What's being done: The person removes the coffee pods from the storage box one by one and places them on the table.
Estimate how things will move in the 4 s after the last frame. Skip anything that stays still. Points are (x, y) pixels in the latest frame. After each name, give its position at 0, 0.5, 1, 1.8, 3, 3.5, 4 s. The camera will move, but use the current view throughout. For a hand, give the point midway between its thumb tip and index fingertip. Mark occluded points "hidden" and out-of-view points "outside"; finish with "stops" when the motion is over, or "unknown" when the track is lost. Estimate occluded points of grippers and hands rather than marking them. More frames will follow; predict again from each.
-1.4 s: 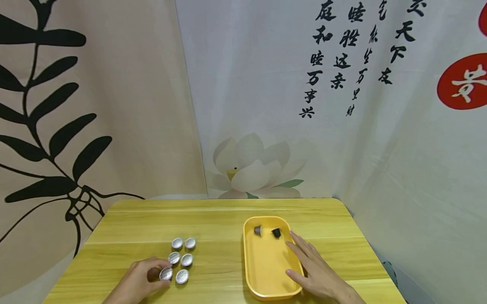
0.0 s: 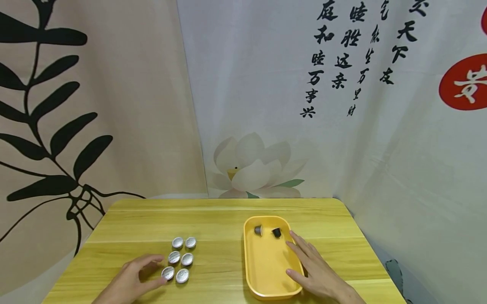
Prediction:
left hand: (162, 269) (172, 252) (206, 238) (248, 234) (258, 233) (256, 236) (251, 241)

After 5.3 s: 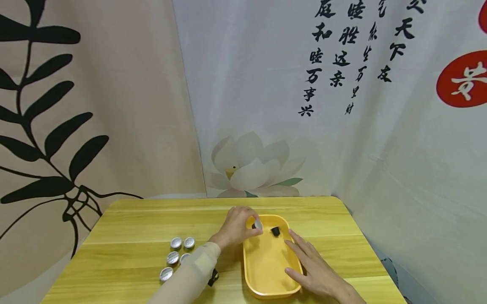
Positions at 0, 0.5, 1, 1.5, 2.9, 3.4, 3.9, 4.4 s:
gray-brown coffee pod with silver lid: (257, 225) (258, 222) (248, 224) (227, 225) (166, 232) (161, 238) (161, 242) (162, 243)
left hand: (256, 227) (256, 225) (247, 227) (227, 227) (167, 232) (161, 240) (161, 243) (163, 245)

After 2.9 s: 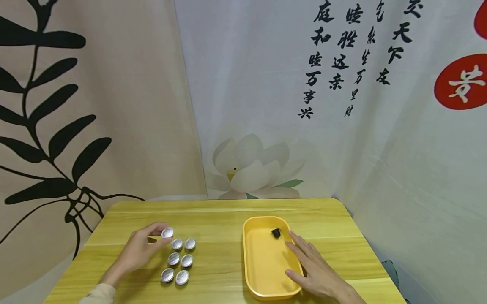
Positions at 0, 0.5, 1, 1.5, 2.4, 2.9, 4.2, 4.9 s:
gray-brown coffee pod with silver lid: (167, 233) (162, 239) (162, 243) stops
left hand: (168, 233) (162, 241) (162, 244) (163, 246) (163, 243) (163, 234) (231, 226) (264, 232)

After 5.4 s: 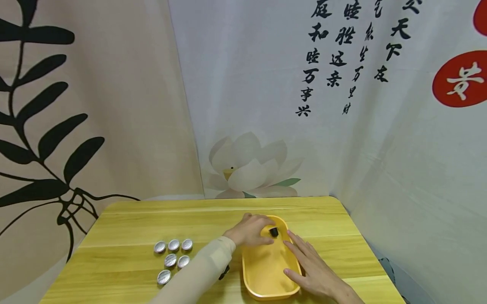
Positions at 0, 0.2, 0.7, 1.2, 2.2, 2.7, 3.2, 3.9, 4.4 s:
black coffee pod with silver lid: (274, 232) (274, 232) (274, 232) (273, 238) (269, 237) (266, 234) (251, 234) (216, 230) (189, 232)
left hand: (270, 232) (271, 232) (272, 236) (267, 237) (266, 238) (261, 237) (249, 236) (216, 234) (189, 234)

